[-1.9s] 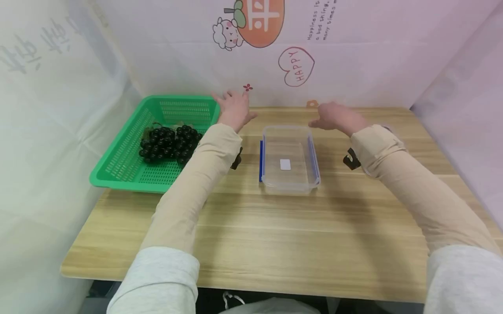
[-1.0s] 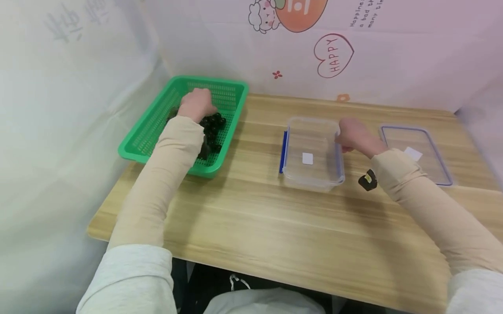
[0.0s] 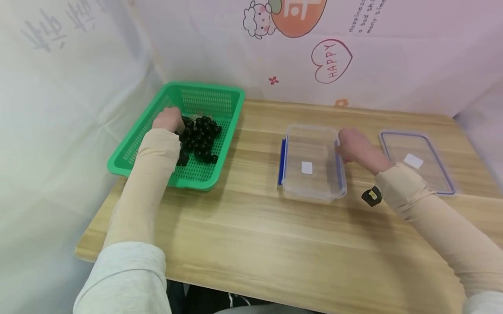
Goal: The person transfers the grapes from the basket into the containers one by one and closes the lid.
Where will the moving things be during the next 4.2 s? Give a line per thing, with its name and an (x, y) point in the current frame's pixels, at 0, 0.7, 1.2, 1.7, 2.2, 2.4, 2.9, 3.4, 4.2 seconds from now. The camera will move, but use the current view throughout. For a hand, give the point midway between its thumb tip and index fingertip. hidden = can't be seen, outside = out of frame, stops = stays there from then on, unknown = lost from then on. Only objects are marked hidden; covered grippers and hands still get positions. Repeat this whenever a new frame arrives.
dark grape bunch with green leaves: (186, 131) (185, 133) (178, 130) (171, 120) (173, 115) (171, 112) (176, 110) (197, 107) (229, 108)
left hand: (186, 129) (186, 132) (183, 123) (177, 112) (178, 106) (175, 102) (183, 99) (199, 96) (222, 96)

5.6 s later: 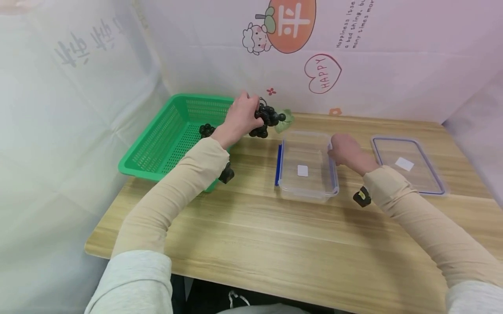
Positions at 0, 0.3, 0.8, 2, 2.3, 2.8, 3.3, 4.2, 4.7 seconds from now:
dark grape bunch with green leaves: (265, 120) (274, 124) (285, 131) (314, 143) (317, 144) (319, 149) (316, 153) (315, 133) (305, 148)
left hand: (264, 116) (271, 120) (284, 127) (313, 137) (317, 138) (318, 147) (314, 152) (311, 132) (305, 141)

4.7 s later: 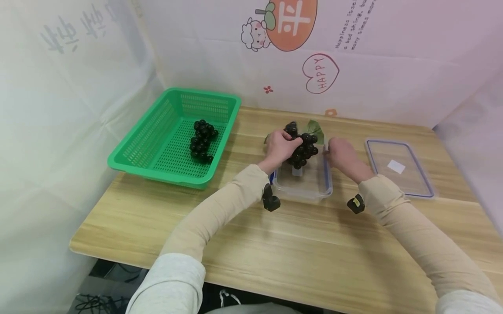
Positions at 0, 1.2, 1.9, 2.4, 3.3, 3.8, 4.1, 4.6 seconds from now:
dark grape bunch with green leaves: (302, 147) (304, 157) stops
dark grape bunch without leaves: (203, 141) (203, 141) (203, 141) (203, 141) (205, 141) (206, 140) (205, 136) (202, 127)
left hand: (302, 141) (308, 156) (219, 117) (206, 124) (205, 137) (210, 134) (205, 129) (203, 119)

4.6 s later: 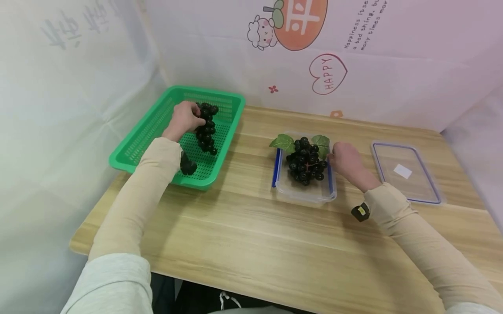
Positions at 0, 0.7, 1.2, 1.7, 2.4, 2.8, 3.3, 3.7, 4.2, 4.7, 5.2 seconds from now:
dark grape bunch without leaves: (206, 127) (214, 113) (218, 106) (222, 101) (253, 114) (268, 121) (283, 130) (297, 142) (304, 158) (301, 160) (303, 163)
left hand: (207, 118) (212, 104) (216, 97) (219, 93) (253, 105) (269, 112) (284, 122) (297, 134) (306, 153) (297, 162) (298, 167)

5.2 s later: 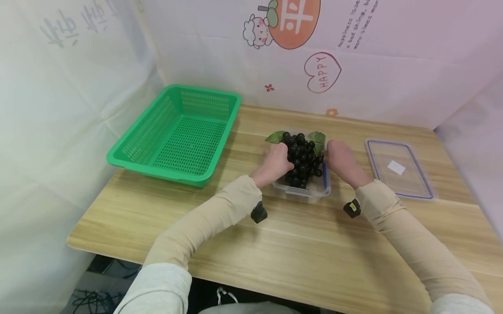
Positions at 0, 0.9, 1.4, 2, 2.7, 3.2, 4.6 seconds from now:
left hand: (292, 163) (289, 162) (278, 160) (284, 163) stops
right hand: (332, 157) (333, 156) (333, 156) (362, 158) (434, 172) (434, 174) (439, 180)

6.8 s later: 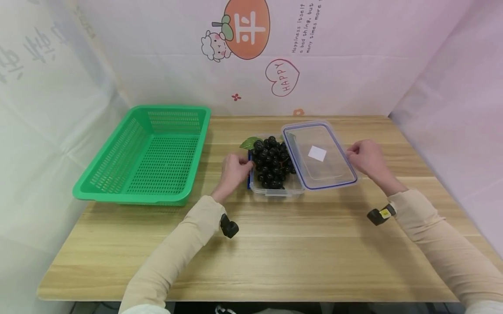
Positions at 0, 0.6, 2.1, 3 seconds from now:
clear plastic lid with blue rim: (319, 155) (304, 155) (295, 119) (274, 148)
left hand: (257, 163) (277, 150) (265, 126) (257, 151)
right hand: (355, 155) (340, 151) (330, 123) (302, 141)

